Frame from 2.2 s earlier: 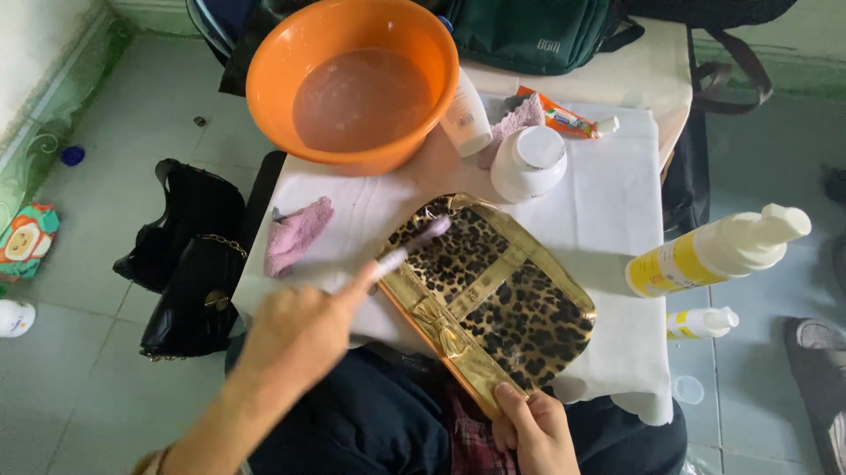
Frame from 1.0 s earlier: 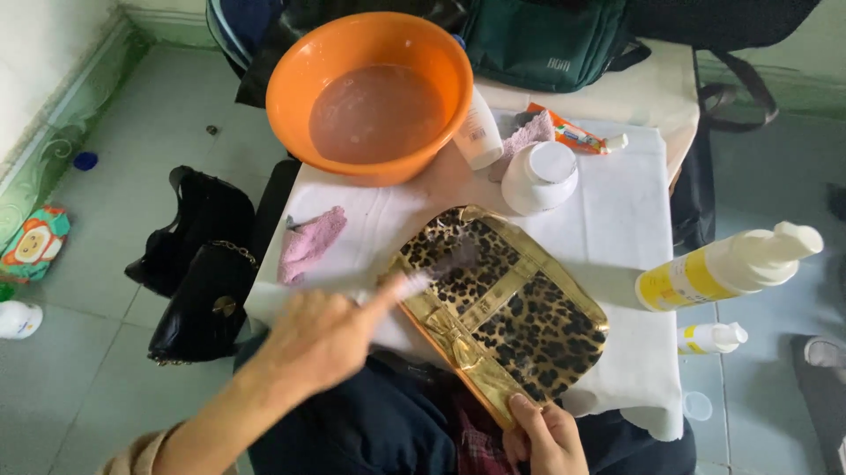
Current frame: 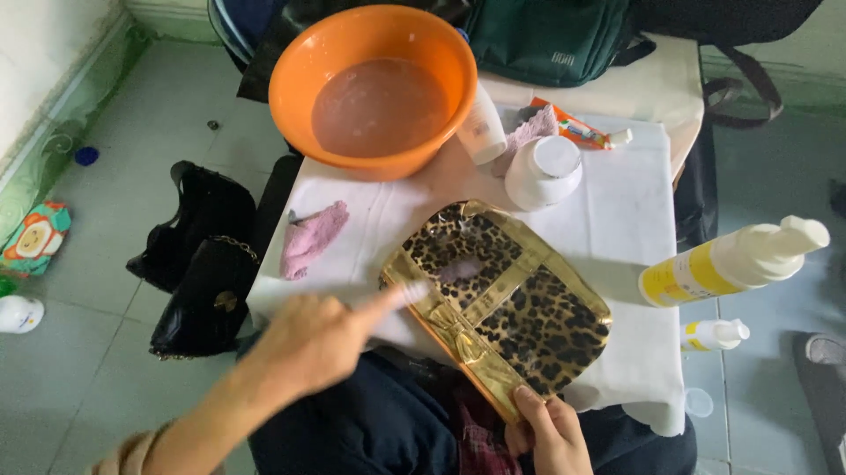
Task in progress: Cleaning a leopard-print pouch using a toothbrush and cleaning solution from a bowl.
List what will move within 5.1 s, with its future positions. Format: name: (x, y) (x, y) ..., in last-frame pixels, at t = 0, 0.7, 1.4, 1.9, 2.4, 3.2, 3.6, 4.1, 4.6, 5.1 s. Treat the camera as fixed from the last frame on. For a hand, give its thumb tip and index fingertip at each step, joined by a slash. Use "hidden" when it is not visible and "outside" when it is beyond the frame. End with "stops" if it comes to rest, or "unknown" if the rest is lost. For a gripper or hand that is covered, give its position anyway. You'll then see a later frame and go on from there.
white and purple toothbrush: (420, 289) (396, 298) (391, 292) (416, 305) (417, 314) (448, 354) (435, 327) (456, 335) (457, 332) (437, 330)
left hand: (359, 303)/(402, 267) (336, 320)/(371, 280) (338, 323)/(361, 277) (362, 331)/(388, 286) (364, 351)/(384, 301) (383, 389)/(417, 337) (385, 363)/(406, 314) (398, 373)/(428, 317) (398, 370)/(427, 317) (388, 380)/(411, 328)
right hand: (528, 393)/(512, 411) (529, 396)/(518, 420) (586, 430)/(552, 441) (682, 444)/(691, 462) (673, 427)/(688, 455) (671, 426)/(687, 446) (676, 429)/(690, 450) (674, 431)/(686, 448) stops

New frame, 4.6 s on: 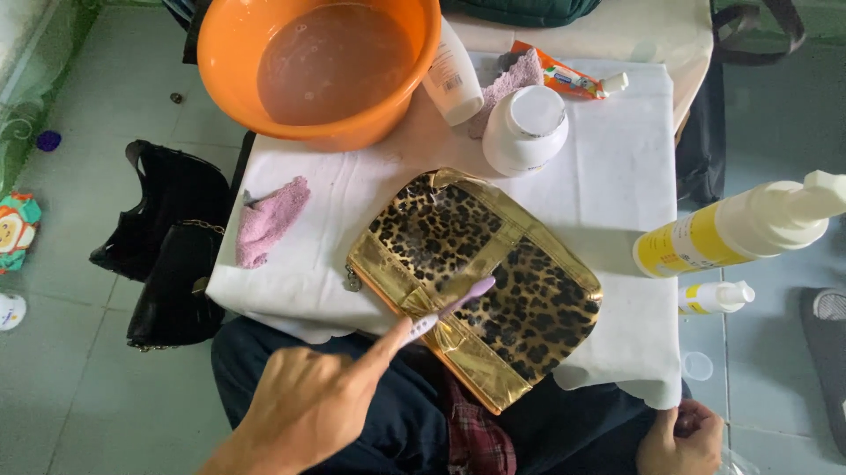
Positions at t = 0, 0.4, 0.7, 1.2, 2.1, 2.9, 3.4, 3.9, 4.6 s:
white and purple toothbrush: (431, 321) (410, 319) (437, 311) (440, 299) (443, 283) (474, 307) (487, 329) (492, 330) (454, 302)
left hand: (368, 366)/(395, 307) (359, 377)/(379, 320) (374, 364)/(400, 305) (394, 344)/(409, 290) (401, 328)/(412, 273) (428, 340)/(444, 295) (436, 359)/(453, 317) (457, 360)/(466, 329) (407, 345)/(424, 297)
right hand: (668, 399)/(680, 415) (668, 394)/(679, 410) (671, 398)/(682, 410) (672, 397)/(683, 414) (671, 396)/(682, 413) (648, 409)/(669, 425) (573, 298)/(603, 295) (568, 304)/(595, 306) (572, 298)/(593, 295)

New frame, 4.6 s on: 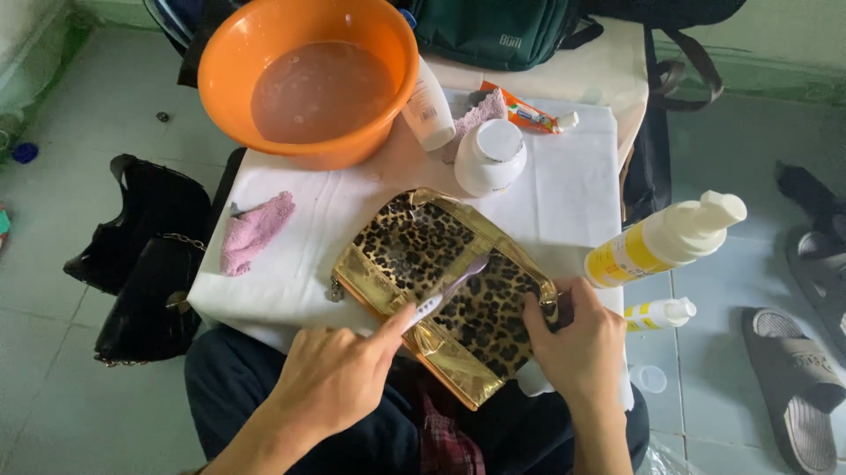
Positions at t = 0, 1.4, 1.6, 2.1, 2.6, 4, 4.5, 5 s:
leopard-print pouch with gold trim: (446, 290) (388, 255) (387, 216) outside outside outside (350, 144) (482, 286)
white and purple toothbrush: (431, 303) (284, 284) (280, 291) (283, 289) (292, 297) (277, 306) (285, 307) (301, 278)
left hand: (389, 342)/(404, 299) (237, 337)/(236, 302) (233, 346)/(233, 312) (242, 348)/(236, 315) (255, 348)/(255, 317) (236, 362)/(233, 326) (250, 366)/(241, 328) (261, 326)/(249, 293)
right hand: (533, 301)/(551, 299) (515, 269)/(525, 229) (530, 225)/(544, 181) outside outside outside (515, 181)/(525, 131) (572, 330)/(589, 308)

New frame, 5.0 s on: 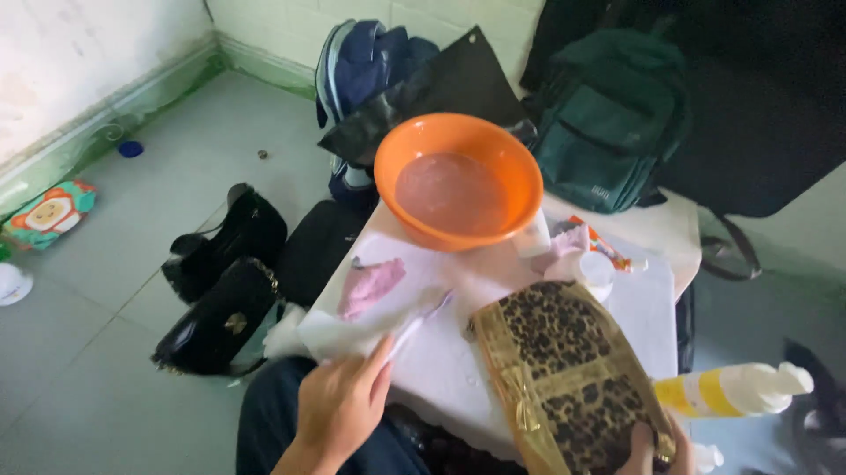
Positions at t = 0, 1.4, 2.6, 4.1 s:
leopard-print pouch with gold trim: (568, 377) (567, 388) (551, 392) (524, 367)
white and purple toothbrush: (410, 329) (412, 309) stops
small pink cloth: (371, 285) (568, 353) (528, 363) (456, 179)
left hand: (383, 365)/(386, 333) (586, 370)/(589, 366) (533, 373)/(536, 362) (452, 178)/(465, 182)
right hand: (638, 440)/(658, 423) (647, 425)/(649, 419) (641, 399)/(634, 388) (608, 389)/(605, 390)

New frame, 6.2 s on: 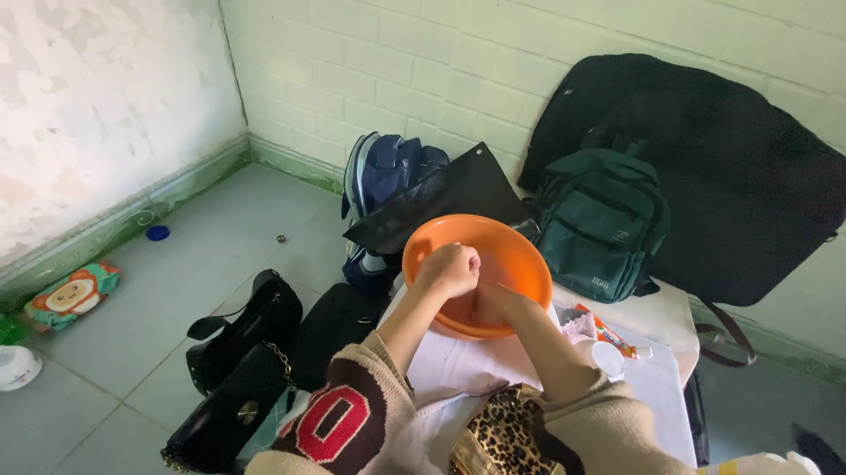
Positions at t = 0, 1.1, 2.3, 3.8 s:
left hand: (472, 267)/(475, 272) (565, 455)/(595, 397) (486, 295)/(502, 251) (501, 299)/(515, 241)
right hand: (477, 314)/(475, 297) (487, 322)/(485, 324) (492, 285)/(475, 286) (493, 265)/(483, 274)

